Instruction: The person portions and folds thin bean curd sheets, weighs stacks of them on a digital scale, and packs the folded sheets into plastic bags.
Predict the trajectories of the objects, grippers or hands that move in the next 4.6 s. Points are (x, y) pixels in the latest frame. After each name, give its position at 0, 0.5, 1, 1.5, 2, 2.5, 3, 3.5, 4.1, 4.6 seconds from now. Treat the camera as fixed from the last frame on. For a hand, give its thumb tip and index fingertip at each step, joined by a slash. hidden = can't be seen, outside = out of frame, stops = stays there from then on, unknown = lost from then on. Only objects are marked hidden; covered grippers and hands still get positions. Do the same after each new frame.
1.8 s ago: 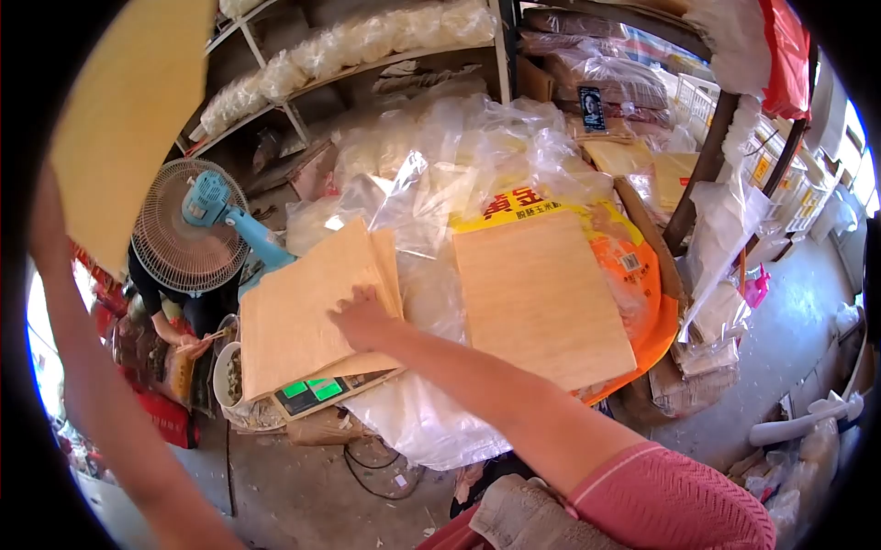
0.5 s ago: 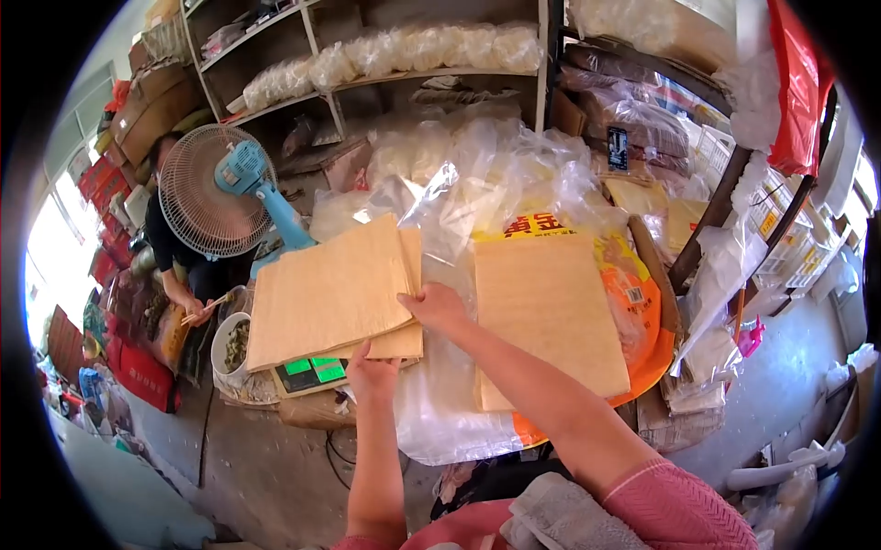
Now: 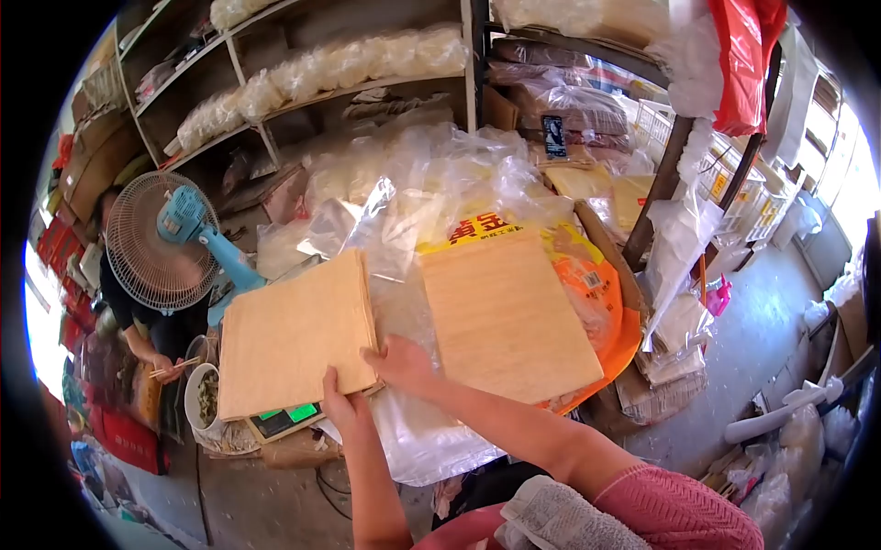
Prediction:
stack of bean curd sheets: (296, 334) (425, 358) (510, 291) (510, 329) (508, 320) (503, 325) (506, 327) stops
left hand: (328, 367)/(331, 360) (337, 447)/(346, 417) (431, 359)/(419, 336) (437, 358)/(436, 356) (419, 356)/(431, 351) (435, 369)/(446, 366) (437, 364)/(447, 367) (443, 370)/(447, 369) (441, 373)/(447, 371) (461, 387)/(453, 373)
right hand: (367, 355)/(386, 357) (503, 336)/(491, 321) (609, 294)/(605, 279) (544, 320)/(554, 284) (470, 399)/(457, 368) (473, 393)/(462, 367) (472, 381)/(465, 364) (487, 385)/(469, 372) (463, 385)/(453, 365) (452, 367)/(464, 358)

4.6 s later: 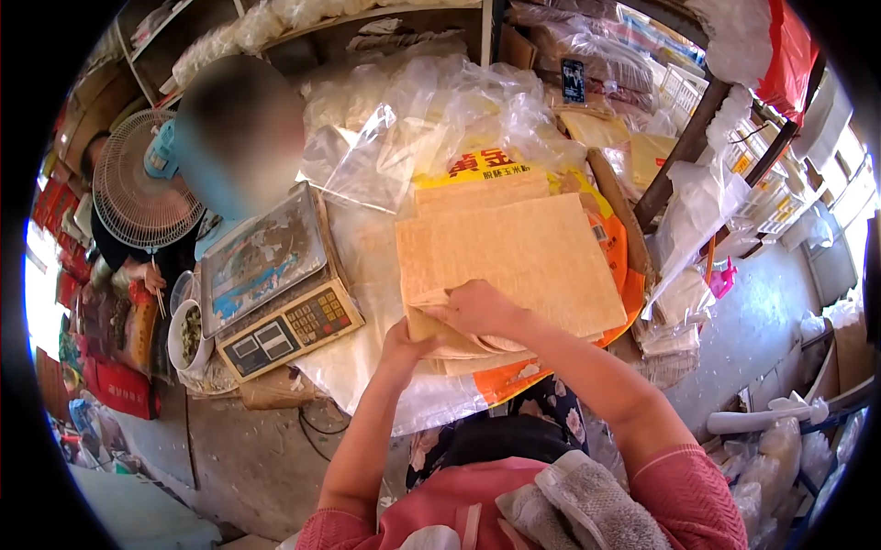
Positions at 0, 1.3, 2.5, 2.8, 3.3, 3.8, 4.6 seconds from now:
stack of bean curd sheets: (507, 271) (569, 144) (508, 274) (515, 244) (500, 275) (502, 257) (533, 215)
stack of bean curd sheets: hidden (503, 282) (462, 301) (454, 305) hidden hidden (441, 285)
left hand: (443, 334)/(436, 317) (428, 308)/(399, 293) (424, 329)/(429, 319) (419, 340)/(422, 326) (401, 312)/(410, 302) (416, 313)/(411, 292) (545, 320)/(535, 243)
right hand: (435, 310)/(450, 302) (585, 136)/(592, 131) (455, 322)/(458, 313) (565, 209)/(556, 212) (511, 310)/(515, 290) (603, 252)/(619, 227) (535, 285)/(558, 246)

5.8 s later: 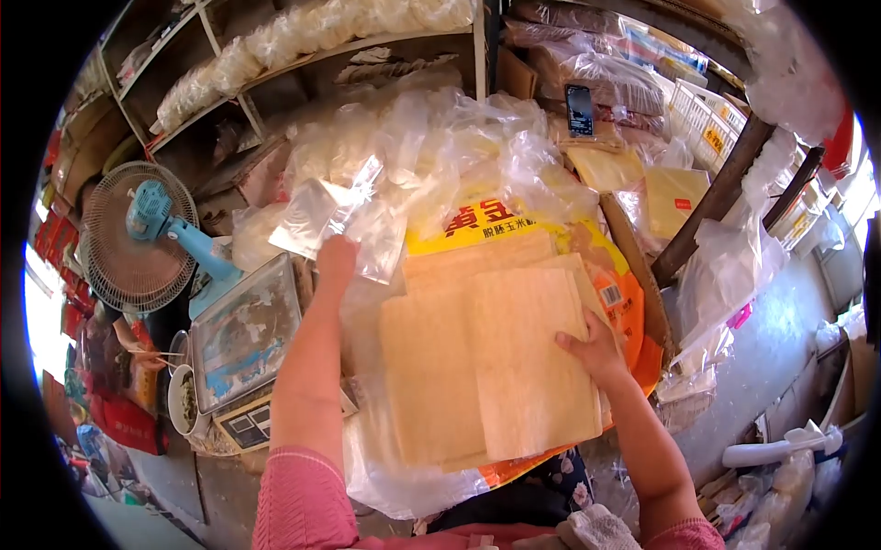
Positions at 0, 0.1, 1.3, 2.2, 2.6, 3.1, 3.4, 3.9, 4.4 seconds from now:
stack of bean curd sheets: (534, 360) (532, 361) (542, 412) (560, 365) (586, 406) (603, 437) (610, 455) (638, 449) (599, 470)
clear plastic bag: (337, 227) (341, 228) (422, 345) (520, 359) (540, 400) (497, 342) (465, 355) (463, 321) (460, 330)
left hand: (355, 244)/(348, 249) (327, 206)/(322, 210) (310, 245)/(284, 213) (547, 380)/(553, 359) (579, 425)/(590, 404) (489, 318)/(501, 285) (508, 347)/(504, 334) (503, 324)/(504, 318) (512, 342)/(506, 345)
right hand: (557, 336)/(567, 309) (561, 338)/(571, 307) (516, 355)/(529, 375) (611, 370)/(612, 352) (618, 438)/(617, 425) (640, 454)/(635, 439) (663, 477)/(655, 455) (684, 474)/(674, 447) (645, 484)/(643, 453)

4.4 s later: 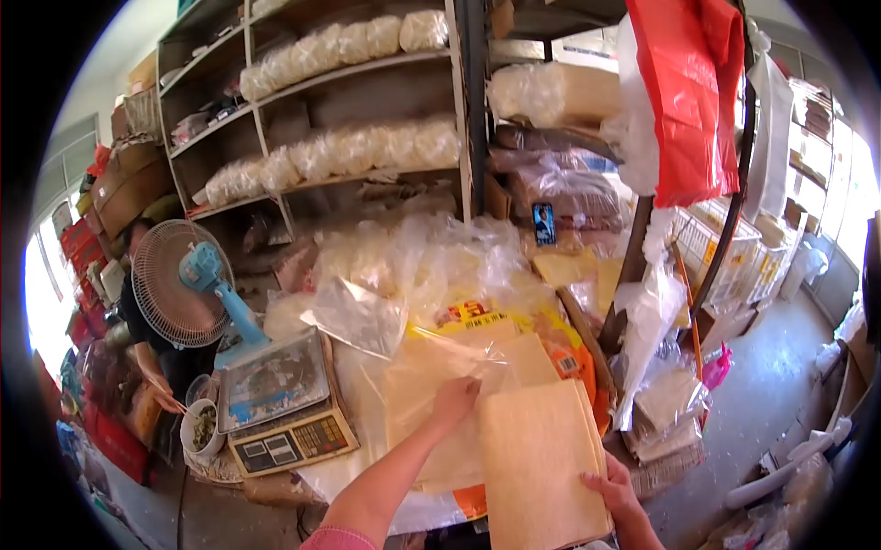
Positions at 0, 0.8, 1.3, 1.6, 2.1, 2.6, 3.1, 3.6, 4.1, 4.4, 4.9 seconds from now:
stack of bean curd sheets: (542, 465) (523, 459) (521, 469) (525, 470) (522, 461) (489, 443) (496, 436) (496, 431) (514, 429) (526, 400) (469, 405)
stack of bean curd sheets: (434, 399) (434, 399) (434, 399) (434, 399) (434, 399) (434, 399) (434, 399) (434, 399) (444, 414) (459, 389) (366, 298)
clear plastic bag: (440, 378) (467, 391) (476, 390) (495, 383) (517, 399) (487, 407) (495, 430) (493, 438) (518, 434) (527, 410) (464, 419)
left hand: (477, 386)/(474, 391) (505, 383)/(502, 381) (512, 385)/(513, 381) (510, 401)/(516, 396) (456, 445)/(453, 428) (455, 486)/(470, 474) (476, 484)/(479, 473) (467, 527)/(476, 520) (408, 406)/(406, 402) (386, 378)/(384, 372) (253, 366)/(247, 344)
right hand: (586, 475)/(582, 454) (550, 462)/(544, 444) (546, 467)/(540, 450) (555, 455)/(547, 441) (564, 465)/(559, 451) (526, 448)/(532, 433) (533, 477)/(531, 462) (544, 463)/(538, 456) (552, 467)/(548, 459) (561, 437)/(561, 424) (525, 430)/(531, 416)

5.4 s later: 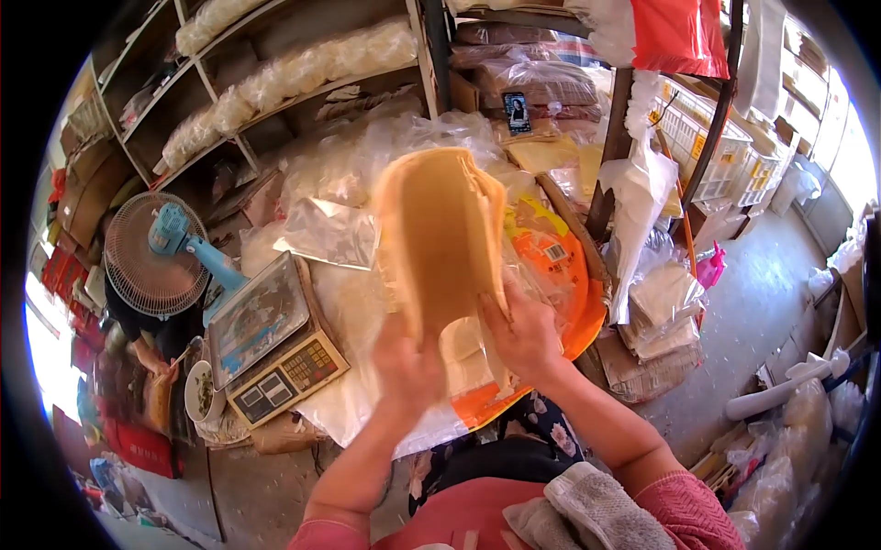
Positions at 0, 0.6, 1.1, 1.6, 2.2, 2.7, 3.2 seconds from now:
stack of bean curd sheets: (443, 241) (492, 255) (542, 302) (582, 412) (518, 407) (493, 374) (524, 352)
clear plastic bag: (475, 351) (475, 351) (475, 351) (475, 351) (447, 310) (468, 304) (519, 315)
left hand: (432, 326)/(413, 295) (482, 332)/(422, 276) (470, 319)/(454, 268) (465, 405)/(458, 364) (427, 360)/(423, 358) (459, 410)/(461, 393) (475, 395)/(439, 366)
right hand: (488, 304)/(490, 263) (525, 296)/(528, 278) (593, 288)/(589, 269) (621, 371)/(606, 368) (537, 365)/(525, 363) (528, 335)/(513, 334) (544, 407)/(534, 392)

